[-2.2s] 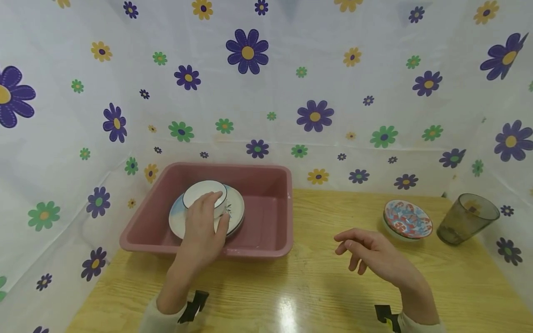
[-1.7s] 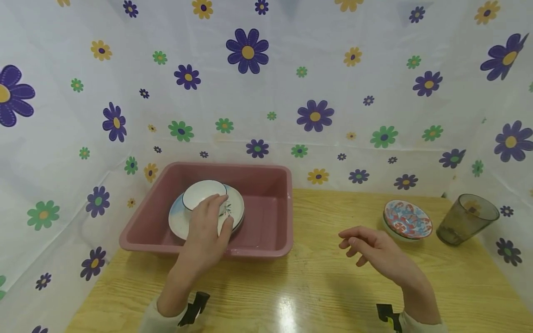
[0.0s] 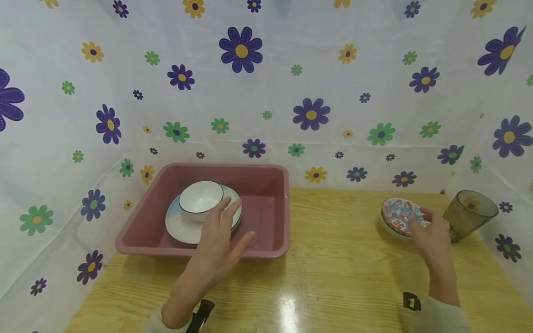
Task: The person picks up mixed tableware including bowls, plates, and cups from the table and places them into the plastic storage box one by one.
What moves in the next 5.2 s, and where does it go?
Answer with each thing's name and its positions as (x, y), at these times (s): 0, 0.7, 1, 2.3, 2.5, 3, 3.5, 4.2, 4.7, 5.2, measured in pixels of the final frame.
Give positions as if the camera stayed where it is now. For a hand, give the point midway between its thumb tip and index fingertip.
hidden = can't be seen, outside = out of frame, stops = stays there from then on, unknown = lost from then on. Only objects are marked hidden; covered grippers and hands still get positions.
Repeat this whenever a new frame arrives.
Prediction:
right hand: (399, 210) (411, 214) (410, 216) (400, 219) (400, 219) (401, 221) (403, 222) (407, 221) (409, 218) (411, 213)

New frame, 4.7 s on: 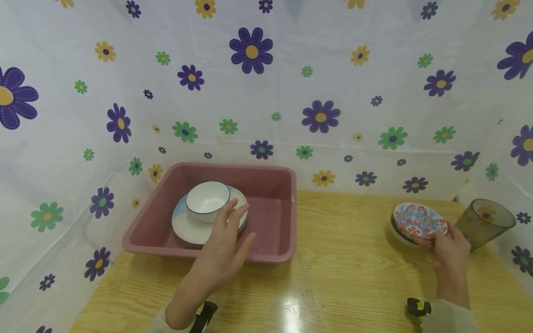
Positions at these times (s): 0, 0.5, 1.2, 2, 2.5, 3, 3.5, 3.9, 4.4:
red and blue patterned bowl: (420, 221) (422, 216) (422, 212) (419, 209) (413, 206) (403, 206) (393, 207) (388, 210) (378, 214)
left hand: (244, 217) (244, 217) (245, 217) (245, 217) (246, 217) (247, 217) (249, 219) (254, 219) (267, 215)
right hand: (420, 225) (421, 221) (423, 217) (421, 210) (417, 207) (407, 205) (400, 204) (396, 205) (386, 205)

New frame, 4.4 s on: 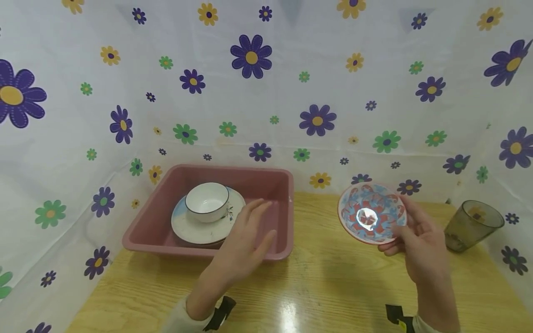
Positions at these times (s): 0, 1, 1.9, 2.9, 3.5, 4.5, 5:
red and blue patterned bowl: (372, 214) (346, 226) (331, 239) (323, 240) (315, 237) (304, 228) (298, 222)
left hand: (265, 214) (272, 220) (292, 228) (287, 224) (281, 222) (270, 215) (264, 211)
right hand: (379, 204) (356, 213) (342, 220) (334, 223) (326, 223) (325, 225) (325, 228)

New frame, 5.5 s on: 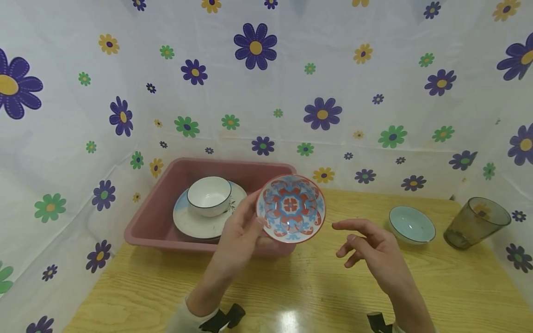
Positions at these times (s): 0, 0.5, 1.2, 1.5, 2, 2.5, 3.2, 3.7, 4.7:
red and blue patterned bowl: (291, 209) (270, 195) (250, 184) (236, 177) (223, 173) (214, 171) (207, 174) (206, 177) (207, 184)
left hand: (256, 200) (237, 190) (219, 183) (203, 180) (196, 178) (188, 173) (185, 170) (182, 171) (183, 174)

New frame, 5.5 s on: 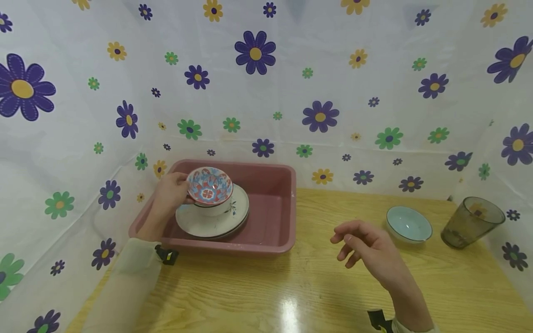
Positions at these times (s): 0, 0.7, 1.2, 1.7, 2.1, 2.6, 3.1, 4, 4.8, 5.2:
left hand: (186, 179) (185, 180) (184, 183) (184, 183) (185, 187) (186, 187) (185, 187) (185, 176) (203, 181) (214, 188)

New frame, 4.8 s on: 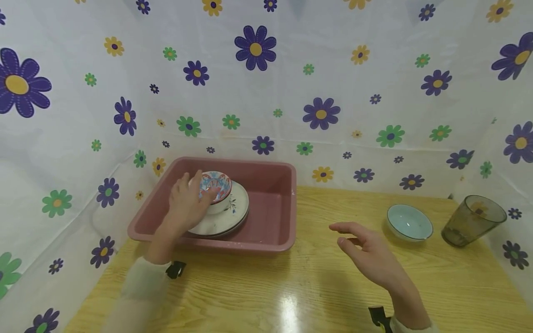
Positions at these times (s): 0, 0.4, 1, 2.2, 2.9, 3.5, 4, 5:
left hand: (203, 179) (214, 185) (233, 196) (243, 209) (245, 211) stops
right hand: (320, 229) (320, 225) (340, 216) (392, 215) (406, 216) (409, 222) (403, 223) (402, 226)

